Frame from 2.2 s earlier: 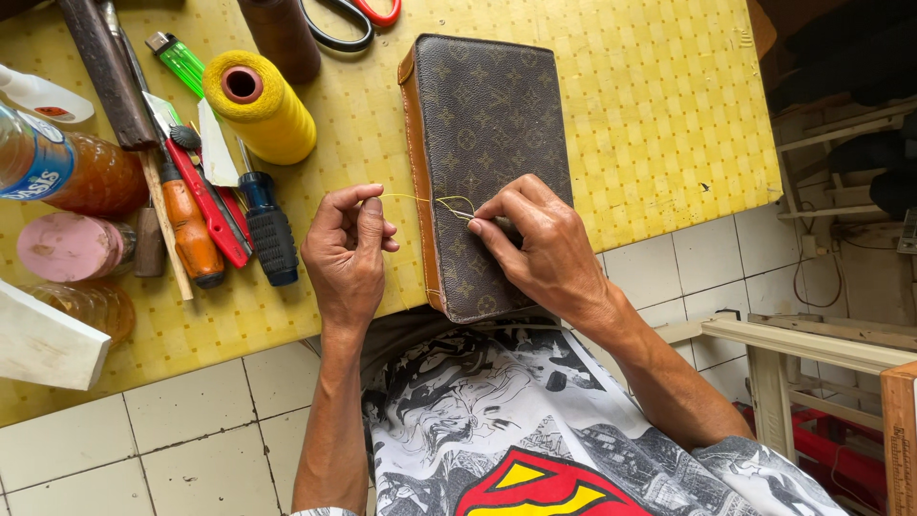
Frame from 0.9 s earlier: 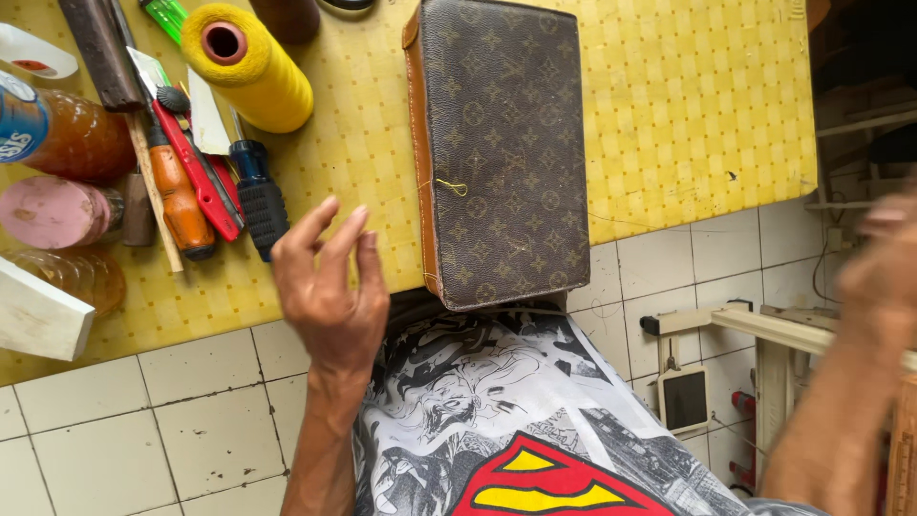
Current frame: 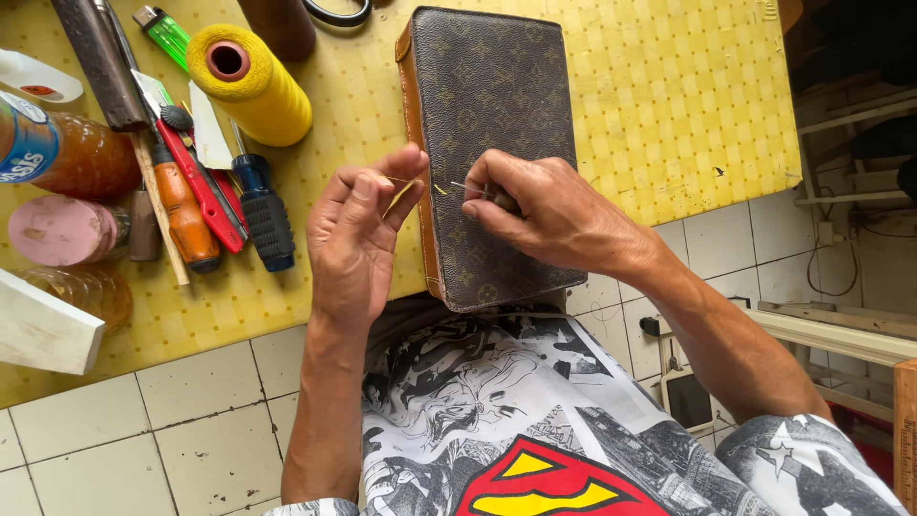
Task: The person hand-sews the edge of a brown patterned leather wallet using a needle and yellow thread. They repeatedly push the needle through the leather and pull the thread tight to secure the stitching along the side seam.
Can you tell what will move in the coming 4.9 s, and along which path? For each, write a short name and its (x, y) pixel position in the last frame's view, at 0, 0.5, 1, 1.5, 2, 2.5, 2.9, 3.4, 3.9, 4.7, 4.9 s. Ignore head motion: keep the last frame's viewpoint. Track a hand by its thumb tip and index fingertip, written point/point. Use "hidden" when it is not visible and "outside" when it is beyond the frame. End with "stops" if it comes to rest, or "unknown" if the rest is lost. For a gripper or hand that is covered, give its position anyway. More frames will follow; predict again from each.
brown patterned leather wallet: (493, 155) (493, 155) (493, 155) (493, 155) (493, 155) (491, 164) (493, 165) (493, 168) (489, 163) (530, 208) (547, 208)
sewing needle with wooden handle: (487, 193) (487, 168) (495, 176) (512, 170) (554, 189) (595, 207) (463, 190) (460, 186) (460, 185) (597, 243) (615, 250)
left hand: (369, 180)/(390, 189) (423, 189)/(426, 176) (419, 183)/(413, 200) (406, 174)/(396, 173) (414, 203)/(403, 171) (421, 193)/(424, 147) (422, 192)/(423, 148) (421, 192)/(424, 149) (427, 198)/(422, 150) (552, 246)/(553, 193) (564, 251)/(566, 205)
right hand: (477, 205)/(477, 201) (456, 166)/(450, 169) (460, 168)/(453, 171) (487, 165)/(484, 161) (731, 310)/(775, 314) (587, 224)/(587, 187) (474, 211)/(462, 186) (474, 204)/(460, 183) (475, 204)/(460, 181) (600, 261)/(586, 240) (602, 263)/(601, 244)

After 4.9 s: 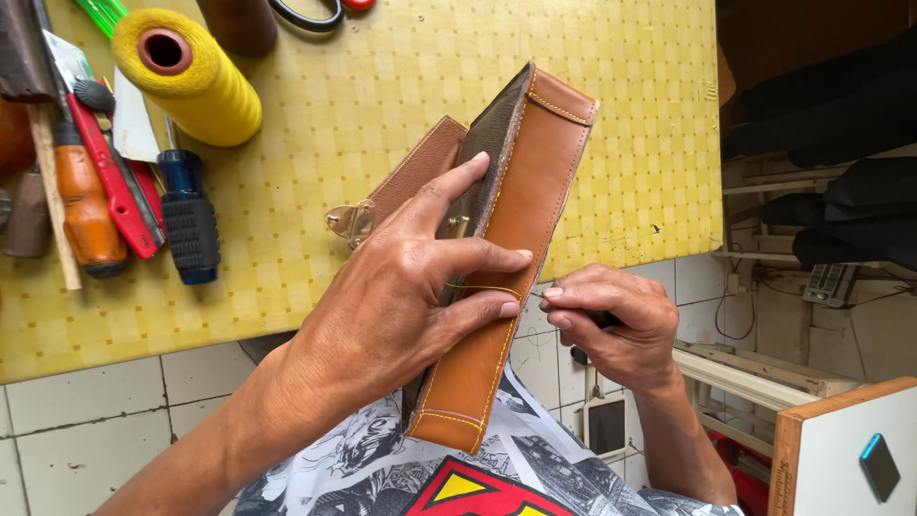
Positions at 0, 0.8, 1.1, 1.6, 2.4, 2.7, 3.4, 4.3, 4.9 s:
brown patterned leather wallet: (502, 255) (475, 250) (464, 250) (460, 249) (446, 242) (451, 218) (441, 207) stops
sewing needle with wooden handle: (562, 304) (519, 281) (508, 274) (506, 267) (480, 259) (474, 246) (412, 221) (409, 230) (405, 237)
strand of yellow thread: (490, 288) (490, 288) (490, 288) (490, 288) (490, 288) (490, 288) (343, 233) (376, 221) (375, 236)
left hand: (513, 307)/(521, 260) (480, 299)/(490, 272) (466, 296)/(478, 268) (454, 292)/(468, 263) (435, 288)/(447, 257) (427, 260)/(422, 227) (301, 236)/(313, 230) (355, 234)/(366, 221) (352, 245)/(363, 237)
right hand: (548, 315)/(549, 297) (516, 292)/(518, 284) (509, 283)/(509, 277) (499, 274)/(503, 268) (469, 272)/(479, 271) (445, 250)/(441, 239) (407, 232)/(404, 221) (393, 239)/(389, 224) (393, 240)/(396, 225)

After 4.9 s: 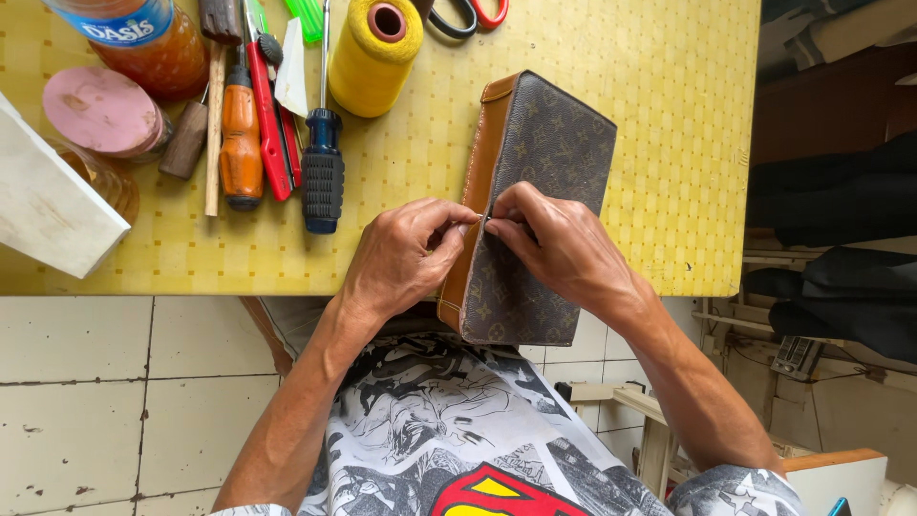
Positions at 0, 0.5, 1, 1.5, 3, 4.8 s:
sewing needle with wooden handle: (507, 225) (515, 229) (563, 196) (569, 205) (525, 237) hidden
strand of yellow thread: (476, 221) (476, 217) (503, 205) (497, 208) (493, 202) (528, 221)
left hand: (462, 223)/(473, 218) (466, 224)/(477, 220) (434, 193)/(439, 170) (430, 187)/(429, 169) (427, 189)/(431, 177) (413, 224)/(412, 210)
right hand: (495, 226)/(501, 214) (495, 228)/(518, 221) (562, 193)/(551, 206) (570, 210)/(555, 218) (517, 235)/(529, 241) unknown

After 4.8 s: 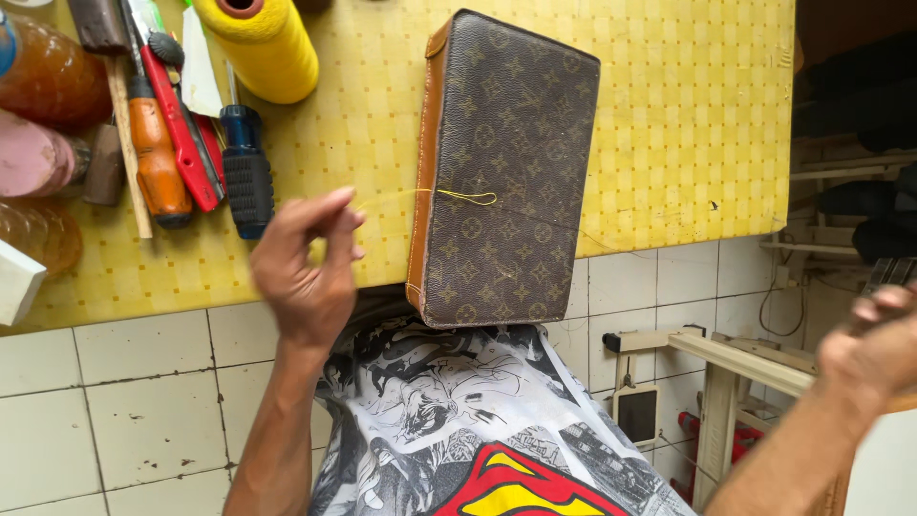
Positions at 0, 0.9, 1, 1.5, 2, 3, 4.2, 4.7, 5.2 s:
sewing needle with wooden handle: hidden (475, 196) (477, 190) (515, 191) (507, 172) (501, 172) (763, 307) (540, 214) (479, 187)
strand of yellow thread: (447, 193) (432, 194) (427, 196) (430, 188) (432, 176) (428, 169) hidden hidden hidden
left hand: (348, 211)/(343, 196) (421, 213)/(418, 211) (415, 223)/(414, 227) (406, 196)/(419, 201) (424, 181)/(426, 170) (423, 180)/(411, 190) (447, 205)/(445, 158) stops

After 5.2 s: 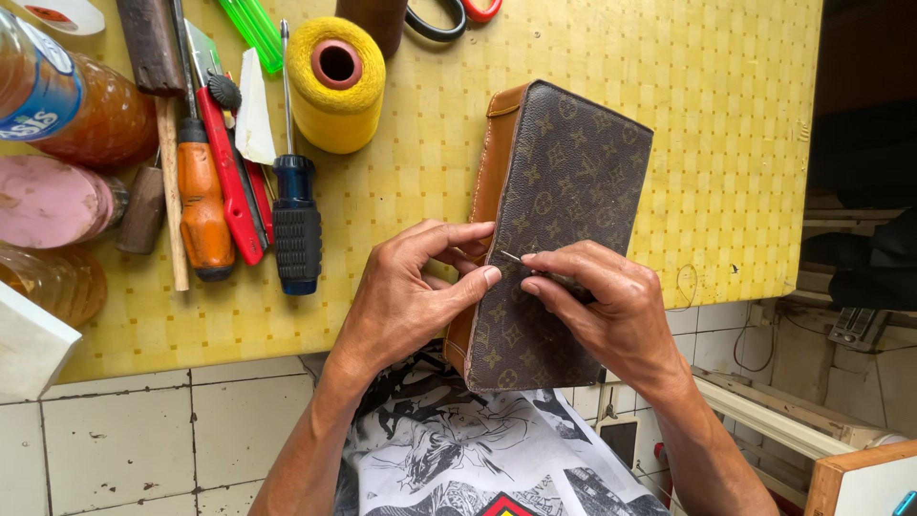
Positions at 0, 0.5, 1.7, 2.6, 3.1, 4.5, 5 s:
brown patterned leather wallet: (550, 235) (549, 235) (547, 237) (642, 286) (641, 287) (611, 290) (604, 297)
sewing needle with wooden handle: (530, 265) (523, 266) (537, 263) (698, 329) (706, 329) (658, 307) (653, 314)
left hand: (496, 280)/(497, 229) (494, 278)/(496, 230) (478, 263)/(502, 230) (656, 346)/(661, 296) (669, 352)/(673, 307) (627, 345)/(639, 311) (615, 345)/(626, 307)
right hand: (526, 289)/(525, 263) (520, 286)/(518, 262) (530, 279)/(524, 257) (684, 339)/(680, 320) (684, 335)/(688, 325) (646, 316)/(649, 308) (629, 319)/(641, 311)

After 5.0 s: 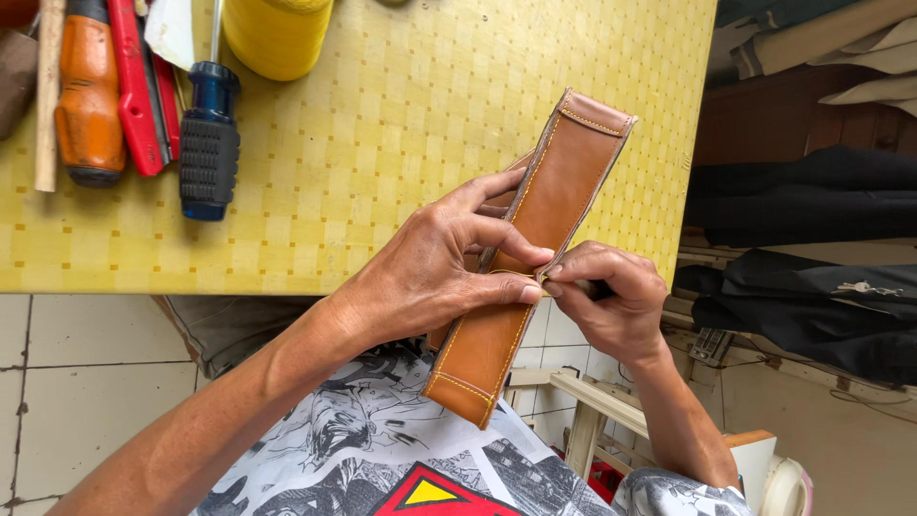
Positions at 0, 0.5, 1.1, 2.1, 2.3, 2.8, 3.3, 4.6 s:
brown patterned leather wallet: (529, 255) (525, 258) (473, 228) (483, 236) stops
sewing needle with wooden handle: (567, 281) (559, 277) (464, 240) (446, 235) (444, 235) (465, 250) (463, 254) (453, 255)
strand of yellow thread: (510, 271) (510, 271) (510, 271) (397, 225) (369, 202) (402, 247) (413, 254) (428, 253)
left hand: (535, 294)/(549, 261) (528, 294)/(542, 264) (427, 251)/(428, 240) (374, 197)/(386, 201) (348, 197)/(347, 175) (375, 258)/(377, 255) (399, 241)/(401, 234) (419, 261)/(433, 257)
right hand: (547, 285)/(558, 278) (542, 284)/(556, 282) (447, 246)/(462, 241) (426, 234)/(430, 229) (427, 233)/(430, 228) (448, 254)/(454, 249) (450, 259)/(456, 251) (453, 258)/(461, 245)

